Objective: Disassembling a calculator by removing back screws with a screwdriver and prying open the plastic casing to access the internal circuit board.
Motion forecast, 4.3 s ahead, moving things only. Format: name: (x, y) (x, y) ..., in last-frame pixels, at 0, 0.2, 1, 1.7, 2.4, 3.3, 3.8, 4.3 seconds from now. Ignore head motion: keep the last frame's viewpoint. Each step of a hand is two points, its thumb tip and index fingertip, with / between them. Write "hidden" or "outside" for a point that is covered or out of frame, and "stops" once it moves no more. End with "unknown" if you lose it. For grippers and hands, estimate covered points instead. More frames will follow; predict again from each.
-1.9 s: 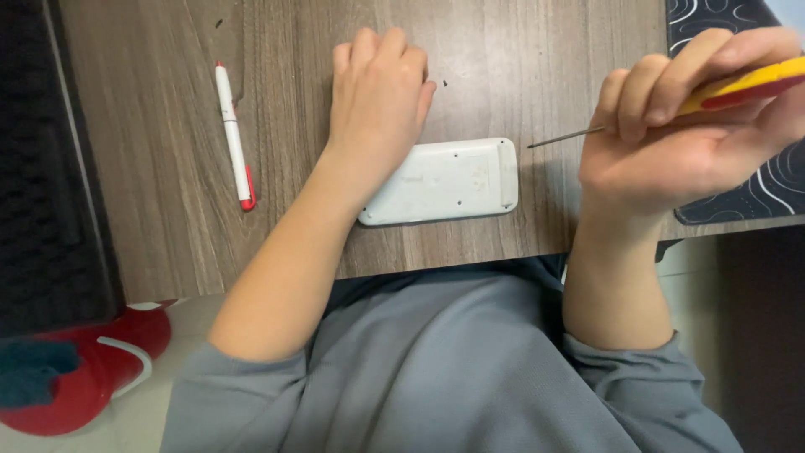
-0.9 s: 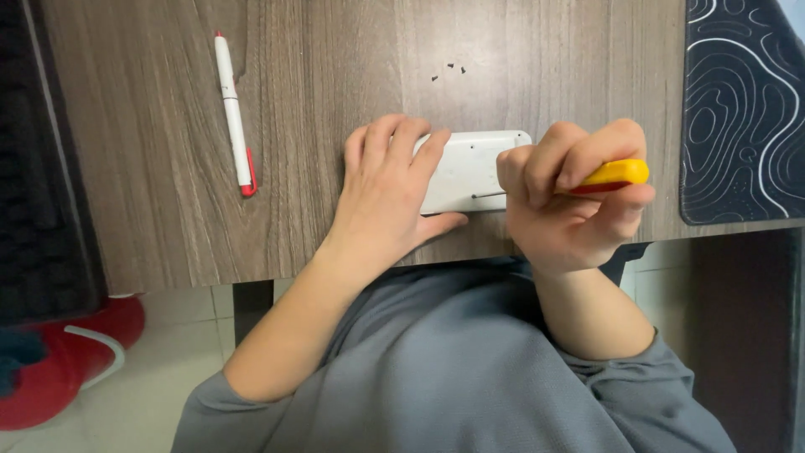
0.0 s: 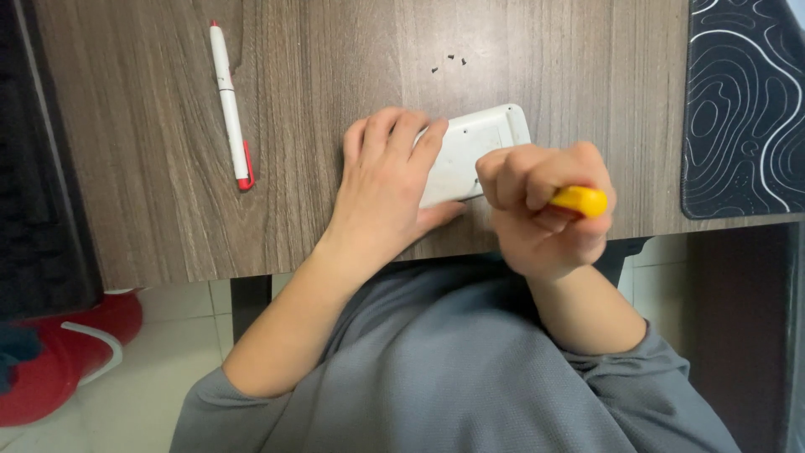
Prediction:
yellow and red screwdriver: (553, 195) (563, 180) (554, 182) (562, 189) (554, 180) (581, 179) (579, 180) (588, 175)
left hand: (457, 209)/(442, 124) (458, 209)/(443, 125) (456, 211)/(445, 126) (455, 208)/(446, 125) (456, 207)/(445, 126) (453, 210)/(447, 127) (468, 207)/(478, 158) (464, 180)/(476, 179)
right hand: (600, 224)/(547, 213) (650, 185)/(548, 195) (635, 165)/(526, 195) (608, 204)/(531, 211) (642, 157)/(527, 186) (719, 176)/(576, 175) (605, 204)/(600, 167) (643, 188)/(565, 191)

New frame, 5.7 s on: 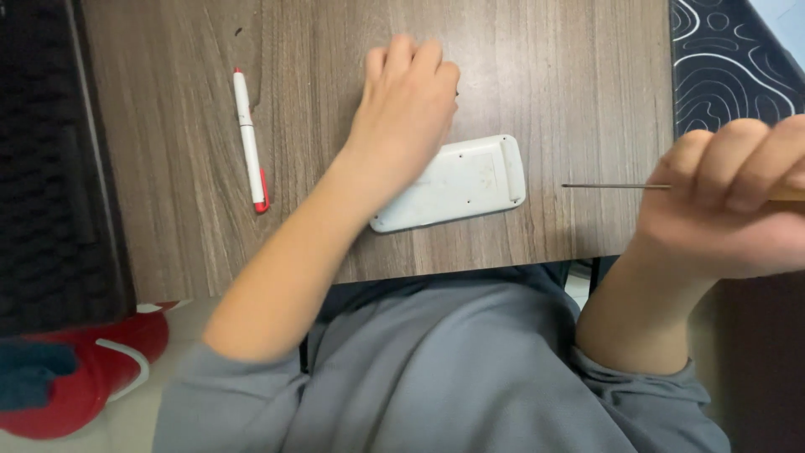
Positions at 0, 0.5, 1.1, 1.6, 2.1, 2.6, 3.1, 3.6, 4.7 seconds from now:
yellow and red screwdriver: (742, 187) (753, 166) (747, 174) (661, 182) (640, 191) (598, 231) (621, 218) (638, 225) (619, 200)
calculator body with circuit board: (444, 186) (444, 184) (448, 214) (445, 220) (443, 221) (442, 221) (441, 221) (441, 221) (438, 230)
white calculator back cover: (444, 184) (444, 181) (447, 212) (446, 217) (443, 219) (442, 219) (442, 218) (441, 218) (439, 228)
left hand: (447, 101)/(438, 98) (430, 213)/(424, 143) (433, 293)/(479, 230) (468, 267)/(473, 200) (468, 266)/(476, 198) (468, 267)/(476, 198) (467, 267)/(477, 198) (467, 266)/(476, 199) (527, 223)/(522, 201)
right hand: outside/(774, 198) outside/(772, 165) outside/(769, 153) (781, 161)/(677, 162) (729, 177)/(647, 177) (647, 264)/(623, 226) (697, 247)/(635, 209) (707, 216)/(616, 236) (686, 216)/(619, 192)

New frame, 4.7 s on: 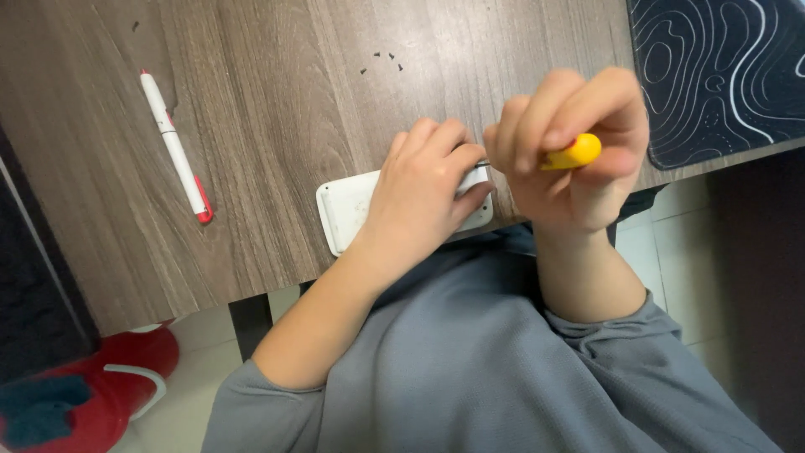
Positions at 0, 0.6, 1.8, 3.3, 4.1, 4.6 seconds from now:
yellow and red screwdriver: (553, 156) (560, 151) (548, 152) (548, 144) (704, 141) (740, 134)
left hand: (489, 188)/(480, 166) (488, 187)/(480, 166) (487, 188)/(479, 167) (488, 187)/(483, 163) (470, 170)/(473, 177) (395, 89)/(387, 82)
right hand: (623, 165)/(556, 145) (679, 136)/(557, 132) (606, 171)/(568, 132) (586, 160)/(578, 112) outside/(730, 112) outside/(780, 90)

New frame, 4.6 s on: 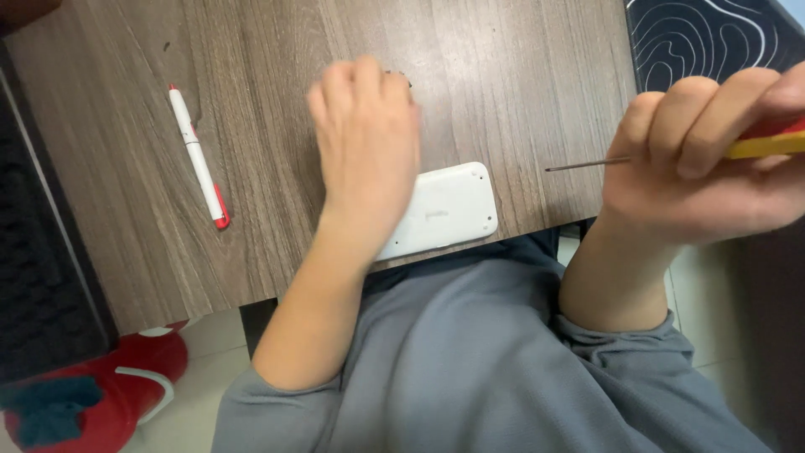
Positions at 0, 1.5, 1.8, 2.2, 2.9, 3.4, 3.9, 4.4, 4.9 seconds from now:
yellow and red screwdriver: (729, 147) (594, 210) (579, 241) (567, 251) (566, 254) (559, 253) (561, 242) (563, 234) (559, 232)
left hand: (404, 103)/(396, 97) (480, 248)/(478, 182) (479, 247)/(478, 181) (479, 248)/(477, 180) (479, 249)/(478, 181) (479, 247)/(478, 179) (497, 233)/(491, 200) (489, 221)/(486, 212) (487, 216)/(487, 215)
right hand: outside/(765, 107) (697, 196)/(592, 218) (665, 251)/(567, 247) (645, 272)/(559, 250) (619, 293)/(557, 252) (617, 284)/(568, 248) (601, 272)/(566, 237) (619, 251)/(542, 242) (614, 240)/(546, 235)

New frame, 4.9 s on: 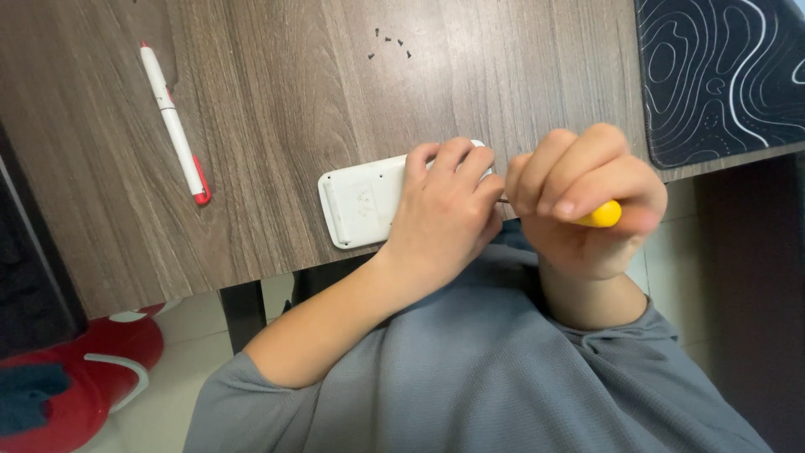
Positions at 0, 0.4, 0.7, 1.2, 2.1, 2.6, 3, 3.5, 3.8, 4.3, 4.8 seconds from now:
yellow and red screwdriver: (576, 210) (587, 212) (565, 227) (559, 226) (559, 226) (558, 235) (548, 231) (559, 238) (614, 230) (765, 237) (744, 200)
left hand: (486, 198)/(488, 196) (488, 198)/(482, 201) (506, 194)/(487, 199) (486, 202)/(486, 195) (492, 194)/(484, 201) (503, 193)/(486, 201) (493, 199)/(485, 197) (494, 198)/(486, 195) (478, 187)/(477, 204) (480, 169)/(464, 164) (407, 46)/(383, 23)
right hand: (638, 217)/(560, 214) (632, 239)/(552, 224) (624, 281)/(591, 213) (585, 246)/(549, 227) (650, 267)/(563, 208) (624, 233)/(526, 241) (635, 263)/(537, 219) (647, 250)/(527, 243) (700, 266)/(625, 221) outside/(768, 255) outside/(786, 174)

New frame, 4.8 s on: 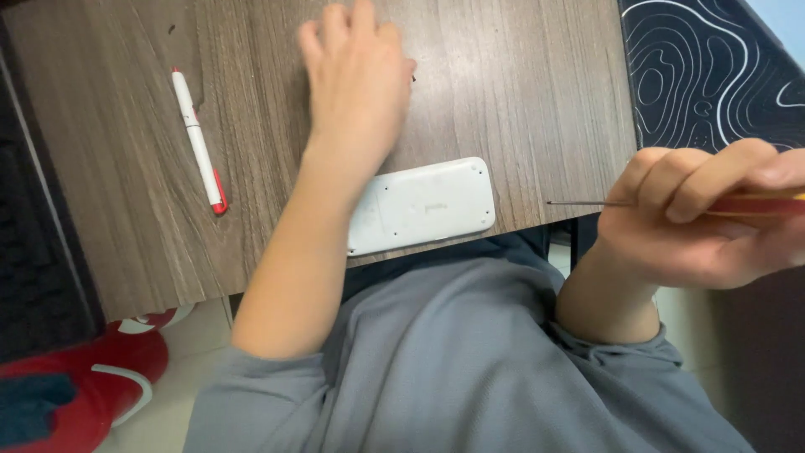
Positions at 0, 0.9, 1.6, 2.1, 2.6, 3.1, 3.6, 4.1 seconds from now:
yellow and red screwdriver: (717, 204) (494, 160) (479, 150) (576, 101) (606, 92) (604, 91) (600, 101) (542, 158)
calculator body with circuit board: (413, 211) (404, 196) (409, 178) (408, 179) (409, 179) (409, 175) (407, 173) (423, 176)
white calculator back cover: (413, 209) (404, 194) (411, 174) (505, 94) (530, 80) (528, 79) (531, 80) (540, 84)
left hand: (411, 68)/(390, 48) (355, 243)/(339, 165) (359, 234)/(347, 148) (363, 226)/(342, 136) (362, 226)/(345, 141) (360, 222)/(348, 142) (361, 223)/(346, 140) (349, 220)/(334, 149)
right hand: outside/(752, 180) (418, 239)/(383, 163) (426, 220)/(395, 143) (497, 146)/(500, 58) (516, 118)/(537, 43) (514, 111)/(555, 53) (520, 117)/(554, 55) (478, 220)/(471, 124)

